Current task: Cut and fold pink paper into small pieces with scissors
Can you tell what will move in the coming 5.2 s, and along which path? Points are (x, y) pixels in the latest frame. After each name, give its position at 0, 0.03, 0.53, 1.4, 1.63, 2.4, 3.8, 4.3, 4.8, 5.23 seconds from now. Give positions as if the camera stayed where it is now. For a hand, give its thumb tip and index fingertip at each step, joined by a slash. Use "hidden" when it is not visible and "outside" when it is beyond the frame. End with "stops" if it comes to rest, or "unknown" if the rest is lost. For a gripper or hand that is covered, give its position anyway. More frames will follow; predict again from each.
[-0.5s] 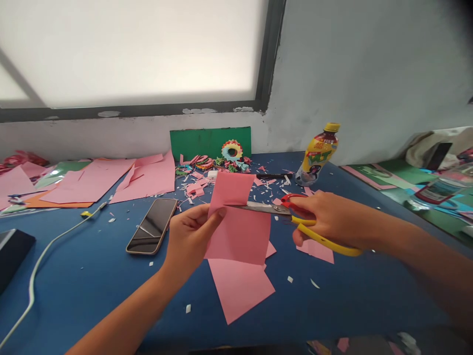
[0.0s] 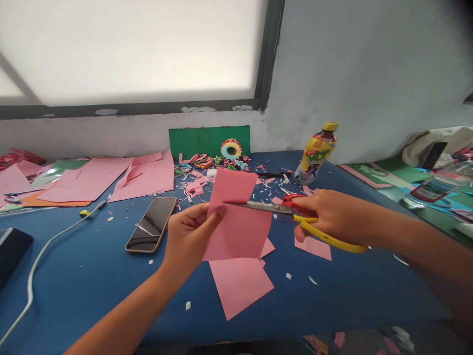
red and yellow scissors: (291, 212) (291, 212) (292, 215) (286, 215) (284, 215) hidden (285, 179) (305, 170) (296, 200) (284, 240)
medium pink paper sheet: (239, 228) (239, 228) (239, 232) (239, 236) (239, 236) (240, 238) (296, 222) stops
small pink paper piece: hidden hidden hidden hidden hidden hidden (246, 237) (226, 211) (220, 215) (216, 213)
left hand: (225, 209)/(227, 213) (225, 209)/(228, 212) (225, 210)/(228, 215) (226, 213)/(228, 218) (228, 212)/(230, 220) (229, 214)/(231, 221) (253, 255)/(249, 228) (229, 219)/(227, 199) (223, 210)/(226, 200) (223, 213)/(225, 192)

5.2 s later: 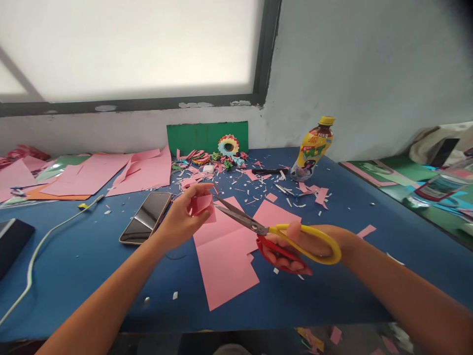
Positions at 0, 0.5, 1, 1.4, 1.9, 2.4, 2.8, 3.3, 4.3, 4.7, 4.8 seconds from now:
red and yellow scissors: (266, 234) (261, 230) (258, 234) (260, 229) (260, 236) (262, 235) (261, 235) (262, 235) (260, 240) (259, 244) (259, 240)
small pink paper piece: (204, 207) (208, 212) (208, 209) (196, 204) (195, 202) (193, 203) (195, 204) (195, 204) (203, 216) (207, 222) (208, 220)
left hand: (211, 207)/(213, 187) (208, 196)/(209, 176) (217, 201)/(221, 202) (209, 199)/(208, 201) (205, 194)/(206, 200) (205, 196)/(205, 202) (206, 198)/(206, 201) (206, 199)/(206, 201) (216, 218)/(219, 222) (218, 229)/(220, 234) (218, 226)/(223, 234)
right hand: (296, 222)/(281, 264) (274, 221)/(271, 259) (276, 229)/(260, 264) (288, 227)/(266, 258) (263, 239)/(263, 258) (273, 236)/(267, 259) (285, 235)/(271, 261) (306, 232)/(273, 261) (292, 238)/(273, 271) (298, 234)/(273, 276) (295, 235)/(272, 272)

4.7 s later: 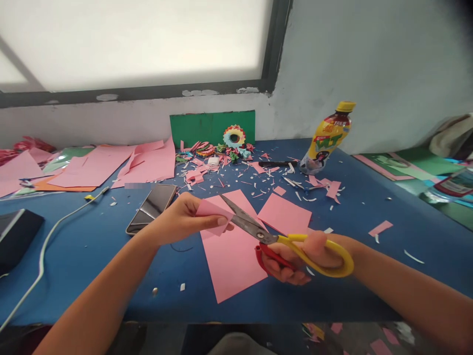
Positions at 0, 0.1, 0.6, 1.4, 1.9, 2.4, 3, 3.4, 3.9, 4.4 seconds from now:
red and yellow scissors: (271, 240) (272, 236) (266, 237) (275, 189) (272, 191) stops
large creased pink sheet: (232, 249) (232, 249) (232, 249) (232, 249) (237, 246) (216, 177) (224, 186) (226, 178) (226, 171) (226, 171)
small pink paper piece: (214, 215) (214, 213) (213, 211) (182, 260) stops
left hand: (226, 223)/(228, 228) (227, 220)/(231, 228) (226, 217)/(228, 225) (202, 231)/(195, 226) (212, 211)/(204, 195) (185, 159)/(184, 159) (197, 194)/(205, 193) (214, 194)/(216, 177) (195, 246)/(190, 230) (207, 239)/(206, 240)
right hand: (316, 230)/(284, 272) (312, 230)/(283, 268) (283, 242)/(279, 263) (277, 195)/(285, 195) (275, 198)/(280, 194) (274, 197)/(281, 195) (275, 199)/(281, 197) (274, 198)/(279, 195) (263, 221)/(261, 206) (255, 230)/(246, 226)

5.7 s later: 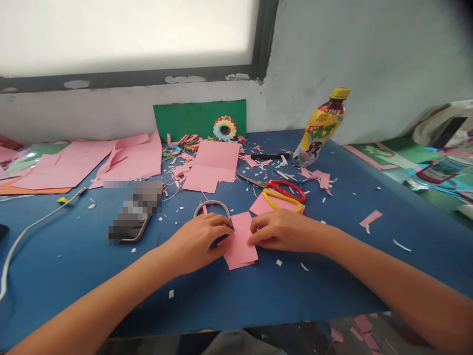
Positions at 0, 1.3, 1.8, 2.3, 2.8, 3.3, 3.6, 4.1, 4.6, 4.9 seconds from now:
small pink paper square: (228, 240) (236, 251) (237, 251) (251, 254) (239, 223) (243, 224) (244, 225) (244, 226) (245, 224) (245, 228)
left hand: (227, 243)/(236, 238) (233, 274)/(229, 245) (233, 274)/(228, 250) (248, 249)/(237, 245) (237, 225)/(230, 222) (242, 236)/(240, 224) (240, 230)/(242, 220) (240, 230)/(243, 219) (241, 236)/(247, 218) (241, 232)/(245, 220)
right hand: (257, 241)/(249, 247) (245, 270)/(238, 240) (246, 269)/(236, 238) (248, 256)/(246, 244) (247, 215)/(241, 214) (243, 226)/(247, 228) (243, 229)/(247, 228) (242, 226)/(246, 228) (243, 224)/(247, 225) (242, 228)/(248, 231)

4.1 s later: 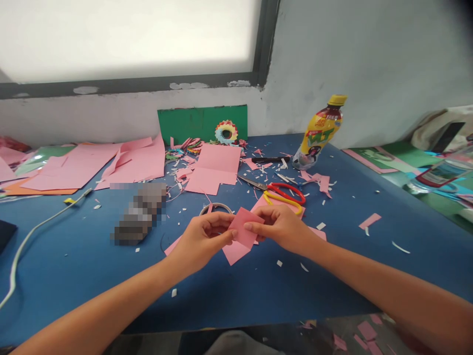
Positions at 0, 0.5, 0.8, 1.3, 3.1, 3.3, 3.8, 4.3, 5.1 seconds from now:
red and yellow scissors: (268, 189) (268, 189) (268, 189) (268, 189) (275, 191) (272, 199) (270, 204) stops
small pink paper square: (245, 227) (247, 225) (247, 229) (238, 228) (213, 208) (213, 207) (213, 211) (215, 212) (218, 214)
left hand: (242, 231)/(245, 220) (243, 236)/(248, 219) (243, 232)/(247, 221) (240, 225)/(243, 226) (216, 208)/(222, 209) (217, 208)/(225, 204) (219, 212)/(229, 210) (220, 213)/(228, 214) (221, 216)/(227, 221)
right hand: (243, 227)/(248, 229) (245, 225)/(249, 226) (244, 229)/(250, 232) (243, 237)/(248, 236) (275, 205)/(277, 182) (273, 209)/(272, 191) (269, 215)/(270, 196) (271, 216)/(272, 196) (274, 212)/(272, 201)

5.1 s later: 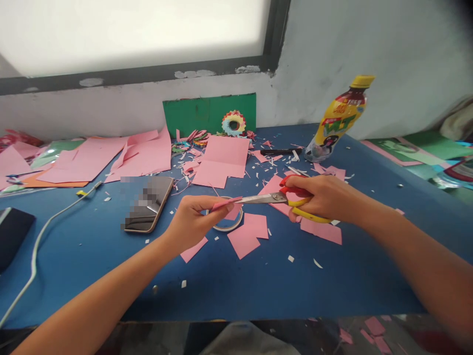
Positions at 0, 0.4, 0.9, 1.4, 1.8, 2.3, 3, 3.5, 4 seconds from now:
red and yellow scissors: (285, 199) (283, 202) (283, 204) (282, 205) (281, 208) (278, 214) (283, 194) (281, 189) (279, 190)
small pink paper piece: (194, 251) (194, 251) (194, 251) (194, 251) (194, 251) (194, 251) (194, 251) (194, 251) (195, 241)
small pink paper square: (227, 207) (230, 212) (231, 215) (232, 219) (234, 222) (235, 226) (226, 214) stops
left hand: (230, 209)/(237, 214) (235, 213)/(242, 217) (237, 214)/(242, 219) (238, 218)/(244, 222) (240, 221)/(245, 224) (242, 226)/(245, 236) (231, 211)/(234, 207) (203, 233)/(196, 214) (194, 238)/(189, 230)
right hand: (285, 206)/(283, 194) (288, 206)/(282, 199) (288, 207)/(281, 199) (291, 207)/(284, 204) (290, 210)/(285, 209) (286, 215)/(277, 211) (284, 199)/(288, 190) (283, 192)/(284, 186) (282, 193)/(284, 188)

